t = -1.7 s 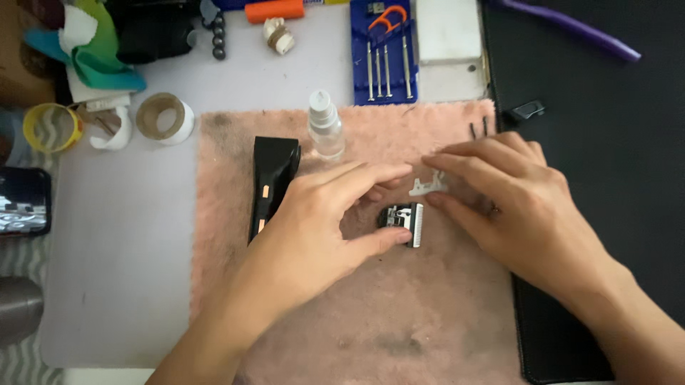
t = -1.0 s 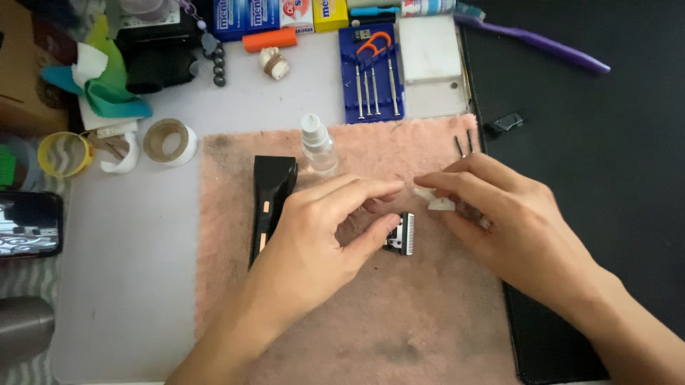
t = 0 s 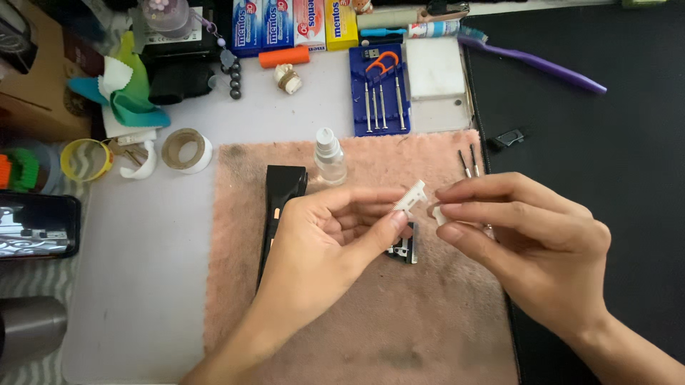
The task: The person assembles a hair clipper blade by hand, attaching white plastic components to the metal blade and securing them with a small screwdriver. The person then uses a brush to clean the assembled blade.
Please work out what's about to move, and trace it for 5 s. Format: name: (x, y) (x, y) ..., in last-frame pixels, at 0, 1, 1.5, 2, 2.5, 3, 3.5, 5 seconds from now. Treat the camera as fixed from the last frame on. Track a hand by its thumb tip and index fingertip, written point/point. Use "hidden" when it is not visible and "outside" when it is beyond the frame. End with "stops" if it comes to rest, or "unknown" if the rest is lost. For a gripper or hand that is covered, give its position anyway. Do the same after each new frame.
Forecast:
white plastic pronged blade guide: (411, 197) (410, 197) (418, 207) (435, 230) (430, 227) (422, 224) (435, 224) (433, 203)
white toothed cutter blade: (439, 216) (454, 211) (433, 243) (437, 222) (430, 223) (421, 218) (436, 219) (436, 200)
left hand: (409, 224)/(411, 194) (406, 219)/(406, 201) (410, 225)/(407, 218) (416, 236)/(423, 224) (426, 250)/(430, 224) (416, 238)/(418, 216) (423, 238)/(424, 212) (399, 251)/(414, 174)
right hand: (439, 234)/(445, 213) (444, 230)/(447, 200) (447, 229)/(445, 228) (437, 235)/(442, 242) (439, 228)/(448, 242) (449, 225)/(451, 225) (449, 237)/(446, 216) (442, 218)/(441, 174)

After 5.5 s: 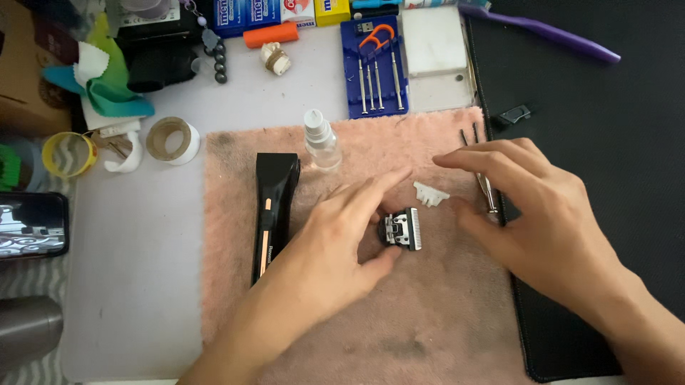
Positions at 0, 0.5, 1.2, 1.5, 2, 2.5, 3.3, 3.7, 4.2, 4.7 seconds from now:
black and metal clipper blade assembly: (401, 229) (413, 236) (414, 236) (414, 236) (424, 244) (418, 243) stops
small metal spring clip: (394, 229) (409, 242) (410, 241) (410, 241) (425, 251) (421, 252) (419, 261) stops
left hand: (398, 256)/(411, 170) (418, 274)/(415, 164) (423, 272)/(416, 191) (409, 275)/(424, 190) (419, 281)/(431, 201) (396, 276)/(400, 237) (395, 261)/(396, 251) (394, 266)/(396, 253) (396, 270)/(399, 254) (399, 273)/(403, 249)
right hand: (455, 201)/(442, 161) (426, 213)/(428, 178) (430, 214)/(429, 183) (441, 226)/(443, 208) (452, 265)/(437, 243) (443, 261)/(435, 250) (444, 257)/(434, 262) (443, 253)/(437, 259) (441, 253)/(435, 256) (441, 254)/(432, 256)

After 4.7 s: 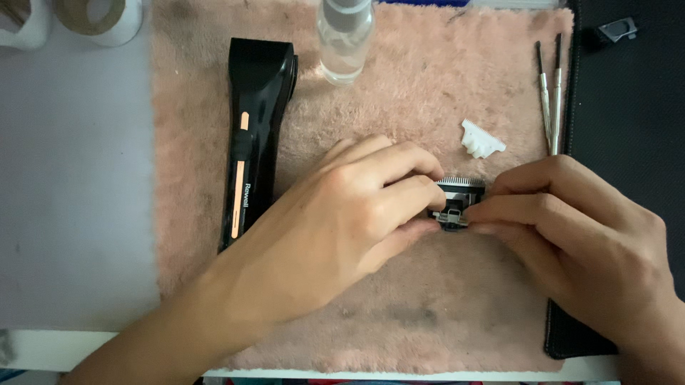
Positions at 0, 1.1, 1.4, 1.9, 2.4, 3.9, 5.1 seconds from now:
black and metal clipper blade assembly: (457, 202) (457, 200) (462, 196) (466, 191) (480, 189) (482, 210) (491, 226)
small metal spring clip: (451, 217) (456, 218) hidden hidden hidden (472, 207) (498, 214)
left hand: (426, 233)/(441, 203) (413, 205)/(436, 208) (407, 207)/(448, 205) (456, 207)/(451, 227) (450, 213)/(462, 214) (475, 216)/(493, 188) (490, 219)/(481, 216)
right hand: (485, 213)/(471, 215) (466, 229)/(467, 213) (470, 217)/(472, 216) (500, 242)/(470, 212) (490, 226)/(481, 214) (499, 255)/(515, 206) (510, 224)/(507, 210)

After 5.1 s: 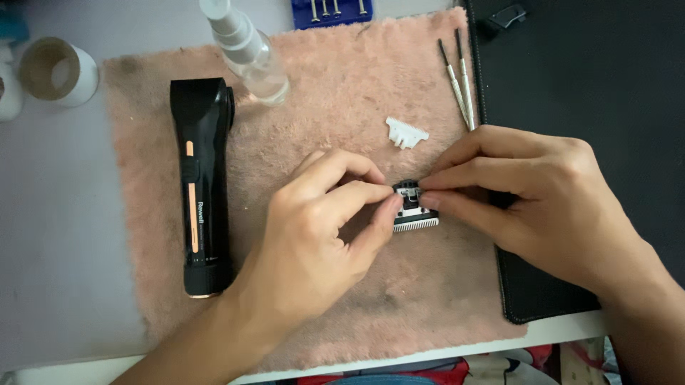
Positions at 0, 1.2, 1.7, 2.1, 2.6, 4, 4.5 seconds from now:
small metal spring clip: (408, 194) (411, 196) (411, 206) (413, 207) (420, 191) (404, 187) (410, 185)
left hand: (400, 198)/(395, 197) (399, 192)/(399, 188) (389, 201)/(402, 180) (399, 206)/(398, 200) (381, 183)/(393, 175) (388, 191)/(402, 179) (391, 196)/(402, 184)
right hand: (427, 201)/(423, 189) (427, 199)/(418, 179) (430, 198)/(423, 180) (426, 224)/(424, 200) (437, 193)/(438, 185) (426, 190)/(415, 181) (437, 187)/(419, 188)

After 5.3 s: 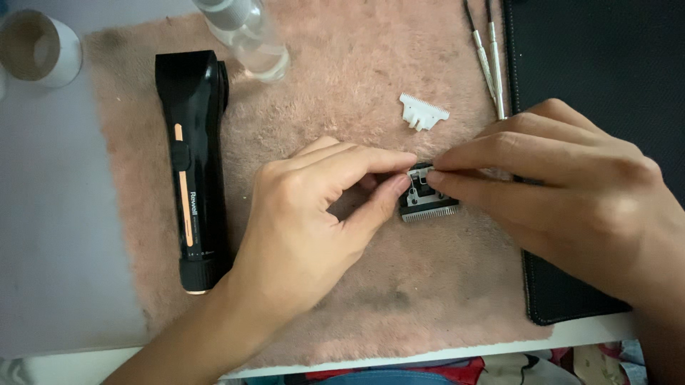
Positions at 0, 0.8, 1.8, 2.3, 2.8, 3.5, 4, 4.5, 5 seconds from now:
left hand: (407, 177)/(413, 162) (408, 180)/(418, 158) (403, 184)/(408, 166) (415, 196)/(415, 174) (419, 207)/(419, 166) (403, 194)/(410, 168) (410, 198)/(409, 166) (409, 196)/(410, 174) (409, 188)/(420, 178)
right hand: (450, 177)/(441, 186) (449, 177)/(432, 165) (431, 185)/(416, 159) (441, 174)/(425, 164) (453, 168)/(434, 154) (455, 170)/(450, 169) (460, 170)/(479, 145) (449, 169)/(464, 149) (443, 172)/(449, 160)

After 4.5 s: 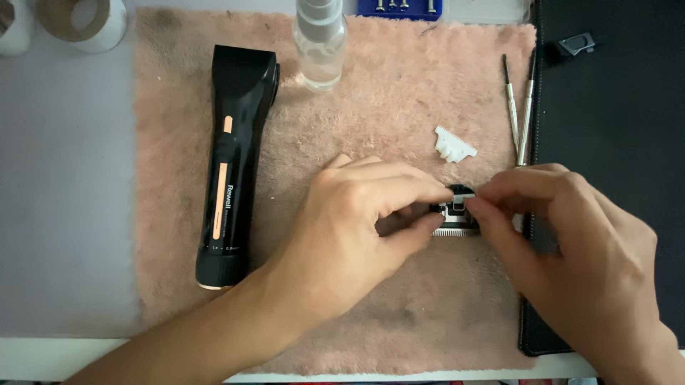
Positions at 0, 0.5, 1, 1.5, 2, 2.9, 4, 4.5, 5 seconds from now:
small metal spring clip: (459, 200) (461, 197) (456, 198) (463, 199) (471, 201) (467, 208) (460, 208) (479, 209) (482, 211)
left hand: (442, 220)/(451, 200) (444, 213)/(456, 204) (446, 213)/(455, 204) (459, 207)/(462, 199) (453, 203)/(463, 203) (465, 209)/(463, 205) (482, 220)/(474, 203) (479, 215)/(467, 197) (468, 208)/(468, 199)
right hand: (478, 200)/(498, 185) (475, 202)/(482, 193) (476, 199)/(462, 186) (476, 201)/(461, 187) (475, 205)/(457, 180) (507, 201)/(486, 212) (456, 185)/(460, 179) (499, 208)/(488, 215) (505, 209)/(494, 215)

